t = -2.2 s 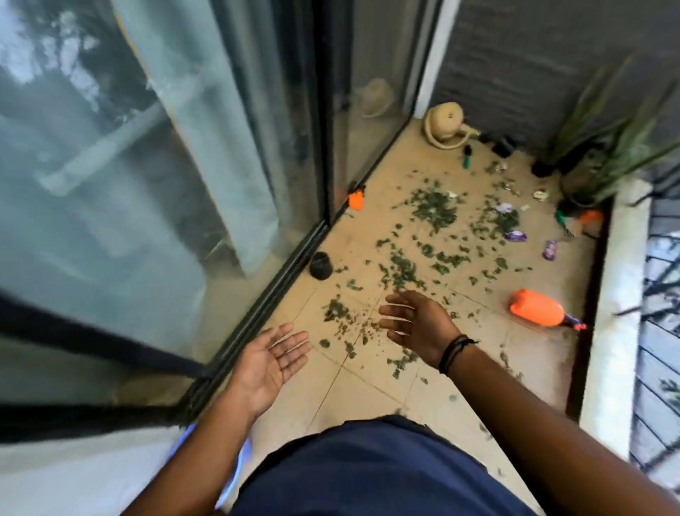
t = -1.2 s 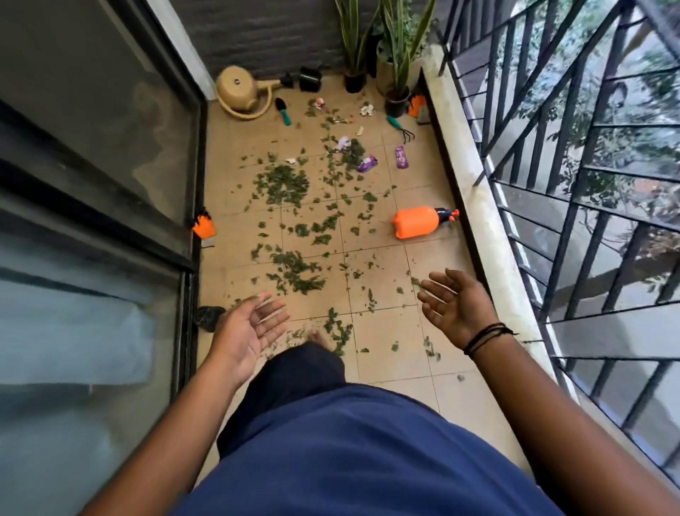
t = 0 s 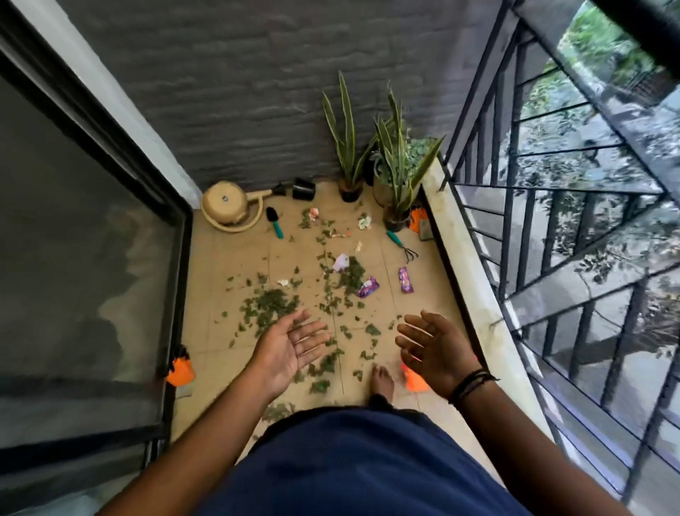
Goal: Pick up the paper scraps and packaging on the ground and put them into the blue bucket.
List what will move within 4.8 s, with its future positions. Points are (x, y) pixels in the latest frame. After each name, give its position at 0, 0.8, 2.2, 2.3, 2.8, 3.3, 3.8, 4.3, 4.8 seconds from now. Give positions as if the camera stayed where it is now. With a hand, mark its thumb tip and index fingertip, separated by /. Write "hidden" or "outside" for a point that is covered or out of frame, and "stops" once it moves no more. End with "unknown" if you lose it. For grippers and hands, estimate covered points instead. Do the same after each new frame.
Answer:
white and blue crumpled paper scrap: (284, 283) (284, 283) (284, 283) (284, 283) (287, 288) (308, 294) (315, 298) (317, 302) hidden
left hand: (302, 312)/(316, 315) (229, 229)/(242, 230) (291, 306)/(291, 306) (285, 293)/(285, 288) (279, 284)/(280, 281) (306, 291)/(302, 292) (311, 294)/(307, 295) (289, 283)/(290, 283) (325, 275)/(321, 275)
right hand: (419, 316)/(404, 322) (320, 198)/(309, 204) (312, 299)/(309, 305) (310, 297)/(308, 301) (306, 292)/(303, 297) (313, 288)/(311, 287) (318, 298)/(318, 295) (320, 299)/(318, 296) (329, 280)/(326, 283)

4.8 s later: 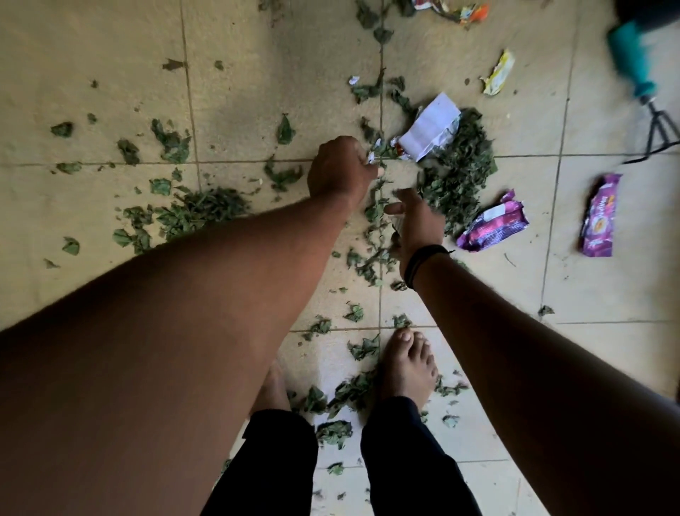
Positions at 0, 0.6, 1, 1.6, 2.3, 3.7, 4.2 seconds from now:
small twisted white paper scrap: (372, 155) (321, 170) (326, 136) (325, 138) (323, 139) hidden hidden
pale lavender paper slip: (429, 127) (429, 127) (429, 127) (429, 127) hidden (425, 139) (448, 128)
left hand: (377, 166)/(364, 162) (332, 181)/(317, 172) (328, 130)/(331, 128) (349, 122)/(326, 133) (337, 110)/(330, 136) (380, 144)/(379, 141) (390, 139)/(380, 143)
right hand: (395, 198)/(387, 210) (378, 210)/(376, 211) (367, 107)/(370, 95) (346, 66)/(341, 68) (419, 113)/(412, 115) (431, 127)/(427, 129) (405, 161)/(410, 133)

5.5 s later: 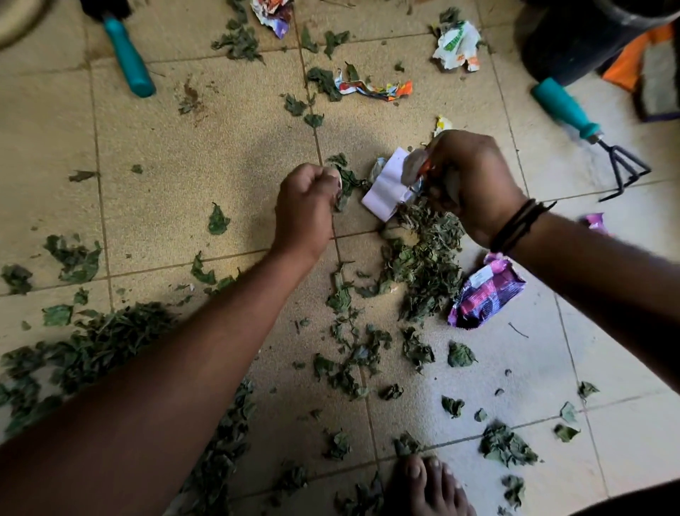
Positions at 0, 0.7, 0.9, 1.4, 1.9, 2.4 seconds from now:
small twisted white paper scrap: hidden (345, 208) (346, 219) (333, 218) (320, 217) hidden
small red and white wrapper scrap: (416, 168) (372, 210) (376, 243) (365, 283) (363, 281) (337, 224)
left hand: (333, 173)/(335, 185) (356, 183)/(375, 173) (355, 181)/(374, 184) (345, 193)/(339, 193) (329, 181)/(353, 188) (344, 188)/(369, 195)
right hand: (428, 162)/(421, 179) (371, 205)/(375, 220) (376, 189)/(387, 212) (377, 233)/(399, 235) (354, 263)/(366, 265) (457, 132)/(458, 134)

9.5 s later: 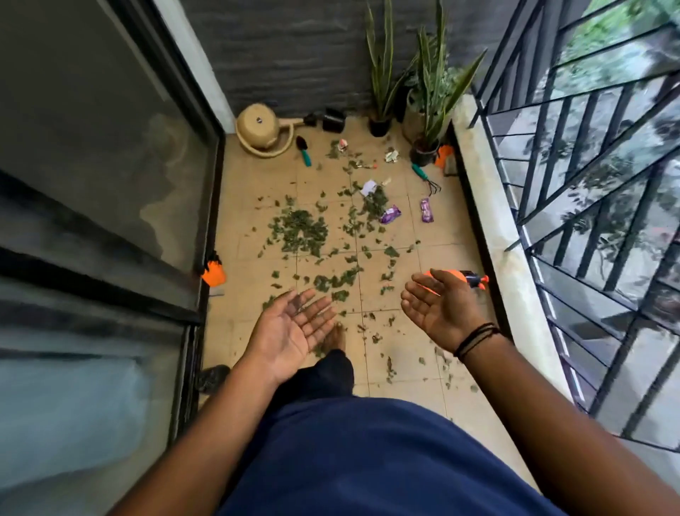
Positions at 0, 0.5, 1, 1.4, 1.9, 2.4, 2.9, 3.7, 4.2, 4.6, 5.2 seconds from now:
pale lavender paper slip: (369, 188) (369, 188) (369, 188) (369, 188) (369, 188) (369, 188) (369, 188) (362, 189) (357, 182) (356, 183) (350, 182)
orange multicolored wrapper strip: (364, 165) (364, 165) (364, 165) (364, 165) (364, 165) (372, 169) (354, 186) (351, 201) hidden hidden hidden
large crumpled white printed wrapper: hidden hidden hidden hidden (374, 191) (374, 191) (374, 191) (374, 191) (374, 191) (374, 191) (360, 195)
left hand: (295, 293)/(315, 296) (354, 139)/(368, 148) (387, 125)/(392, 132) (380, 180)/(382, 178) (364, 177)/(366, 178) (367, 170)/(367, 167) (360, 176)/(359, 177) (363, 194)/(361, 196) (352, 193)/(348, 193) (347, 194)/(347, 194) (359, 194)/(360, 196)
right hand: (429, 273)/(414, 279) (437, 134)/(424, 138) (417, 134)/(412, 136) (390, 174)/(390, 171) (385, 177)/(392, 177) (389, 182)/(390, 179) (383, 183)/(380, 187) (363, 195)/(363, 198) (371, 207)/(369, 211) (367, 200)/(365, 204) (366, 193)/(368, 193)

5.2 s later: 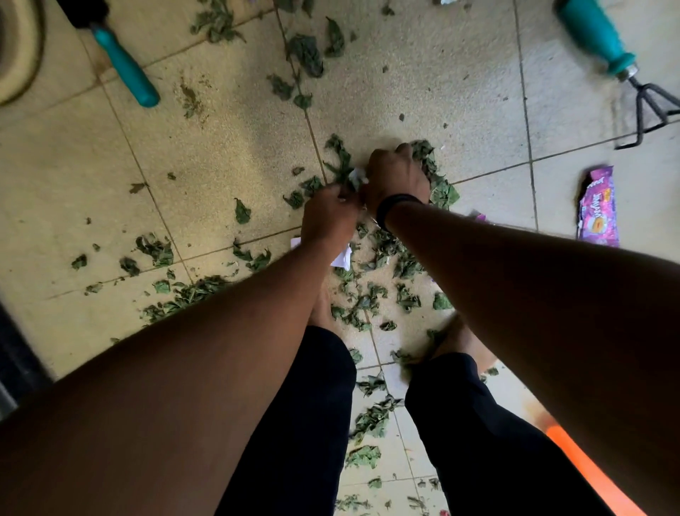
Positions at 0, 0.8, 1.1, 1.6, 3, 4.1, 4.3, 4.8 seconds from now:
large crumpled white printed wrapper: (357, 178) hidden hidden hidden hidden hidden outside outside

